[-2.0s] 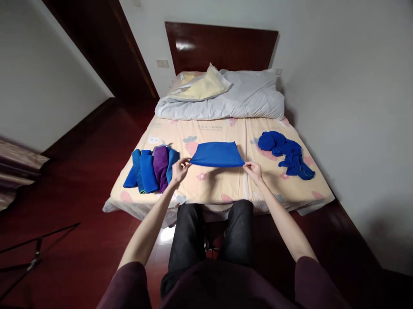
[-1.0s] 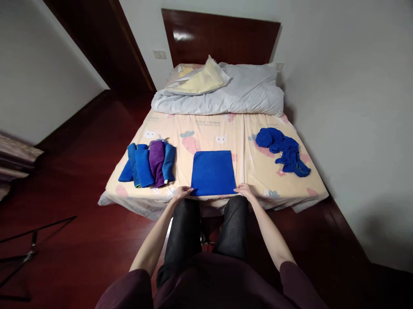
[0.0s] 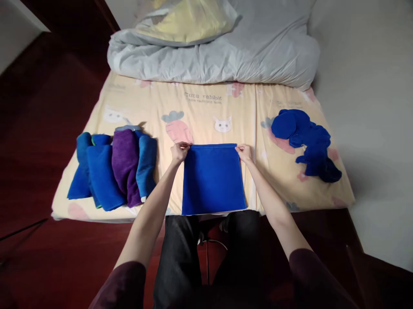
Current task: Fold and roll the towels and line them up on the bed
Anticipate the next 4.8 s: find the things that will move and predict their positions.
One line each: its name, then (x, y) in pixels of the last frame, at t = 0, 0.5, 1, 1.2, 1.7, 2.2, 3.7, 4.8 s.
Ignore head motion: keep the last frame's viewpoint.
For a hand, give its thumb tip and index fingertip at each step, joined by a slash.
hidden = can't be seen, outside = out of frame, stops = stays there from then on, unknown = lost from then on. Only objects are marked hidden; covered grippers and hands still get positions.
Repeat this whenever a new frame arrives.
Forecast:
left hand: (191, 147)/(190, 146) (192, 146)/(191, 145) (193, 141)/(193, 137) (204, 152)/(202, 143) (200, 193)/(198, 179) (184, 218)/(184, 204) (182, 211)/(183, 207) (178, 204)/(181, 202)
right hand: (232, 148)/(235, 149) (236, 145)/(236, 144) (229, 146)/(229, 142) (218, 156)/(218, 147) (219, 191)/(217, 177) (243, 208)/(241, 199) (243, 211)/(238, 207) (242, 202)/(240, 199)

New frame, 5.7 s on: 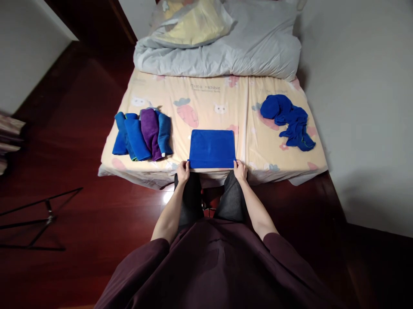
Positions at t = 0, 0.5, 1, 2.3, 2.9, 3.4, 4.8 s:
left hand: (188, 161)/(189, 164) (188, 162)/(189, 164) (189, 163)/(190, 162) (191, 167)/(197, 161) (189, 161)/(189, 160) stops

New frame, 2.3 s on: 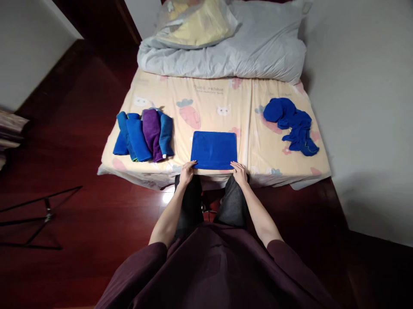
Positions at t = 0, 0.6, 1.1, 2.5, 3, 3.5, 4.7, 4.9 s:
left hand: (192, 170)/(198, 164) (191, 163)/(191, 162) (189, 162)/(190, 162) (190, 162)/(189, 162) (190, 164)/(192, 163) (199, 170)/(200, 162) (190, 163)/(190, 160) (190, 162)/(190, 160)
right hand: (235, 170)/(228, 164) (234, 166)/(233, 163) (234, 164)/(234, 163) (234, 163)/(234, 164) (236, 164)/(236, 162) (230, 170)/(229, 162) (236, 166)/(234, 161) (236, 164)/(236, 160)

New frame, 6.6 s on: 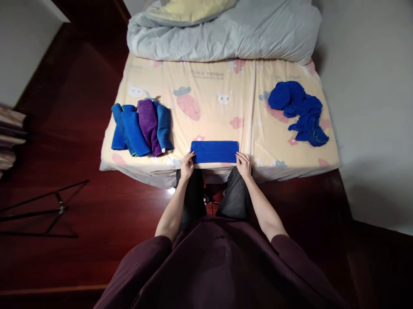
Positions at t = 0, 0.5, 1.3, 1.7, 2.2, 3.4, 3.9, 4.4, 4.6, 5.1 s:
blue towel: (215, 152) (215, 152) (214, 152) (214, 156) (213, 157) (213, 155) (214, 154) (213, 147) (210, 141) (189, 131)
left hand: (192, 158)/(196, 155) (197, 163)/(197, 153) (190, 157)/(189, 152) (189, 155)/(187, 152) (189, 154)/(188, 152) (199, 172)/(196, 169) (209, 151)/(210, 158) (204, 140)/(200, 137) (206, 138)/(201, 132) (181, 136)/(177, 127)
right hand: (237, 157)/(233, 155) (235, 162)/(234, 152) (238, 158)/(236, 153) (238, 156)/(239, 151) (237, 156)/(237, 152) (238, 156)/(237, 157) (238, 156)/(237, 158) (236, 166)/(240, 158) (232, 166)/(241, 154) (185, 152)/(187, 136)

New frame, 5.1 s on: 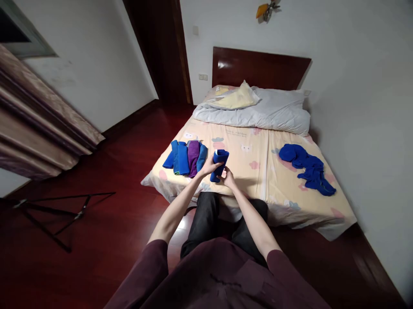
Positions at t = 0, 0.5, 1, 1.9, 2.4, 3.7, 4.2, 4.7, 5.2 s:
blue towel: (219, 164) (211, 161) (212, 162) (211, 162) stops
blue towel: (312, 169) (312, 169) (312, 169) (312, 169) (312, 169) (311, 172) (303, 176) (292, 192) (285, 199)
left hand: (223, 162)/(221, 157) (212, 158)/(210, 152) (211, 164)/(209, 158) (211, 159)/(209, 156) (209, 166)/(197, 150) (212, 213)/(212, 212) (215, 212)/(215, 211) (248, 220)/(252, 214) (262, 229)/(261, 230)
right hand: (217, 176)/(221, 166) (207, 167)/(209, 162) (209, 167)/(211, 163) (209, 166)/(211, 163) (210, 170)/(222, 156) (297, 188)/(298, 185) (290, 199)/(287, 198) (271, 229)/(267, 228) (261, 231)/(264, 226)

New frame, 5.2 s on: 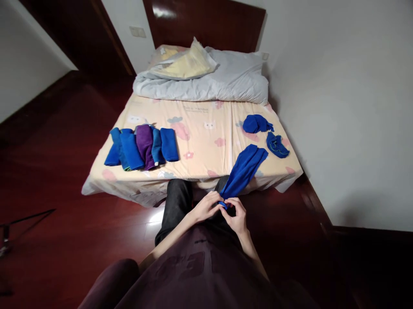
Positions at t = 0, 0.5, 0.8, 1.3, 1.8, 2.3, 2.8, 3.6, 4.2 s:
blue towel: (243, 172) (212, 179) (206, 179) (190, 185) (199, 186) (196, 185) (190, 186) (197, 186) (179, 192)
left hand: (223, 205)/(224, 205) (201, 202)/(193, 209) (200, 202)/(193, 210) (168, 185)/(159, 193) (155, 179)/(148, 187) (159, 181)/(151, 190) (187, 216)/(189, 211) (177, 210)/(185, 203) (126, 219)/(136, 206)
right hand: (222, 207)/(224, 202) (202, 213)/(204, 208) (210, 203)/(209, 202) (215, 207)/(211, 205) (213, 210)/(211, 209) (197, 199)/(202, 201) (188, 212)/(191, 210) (199, 201)/(199, 203) (232, 191)/(235, 189)

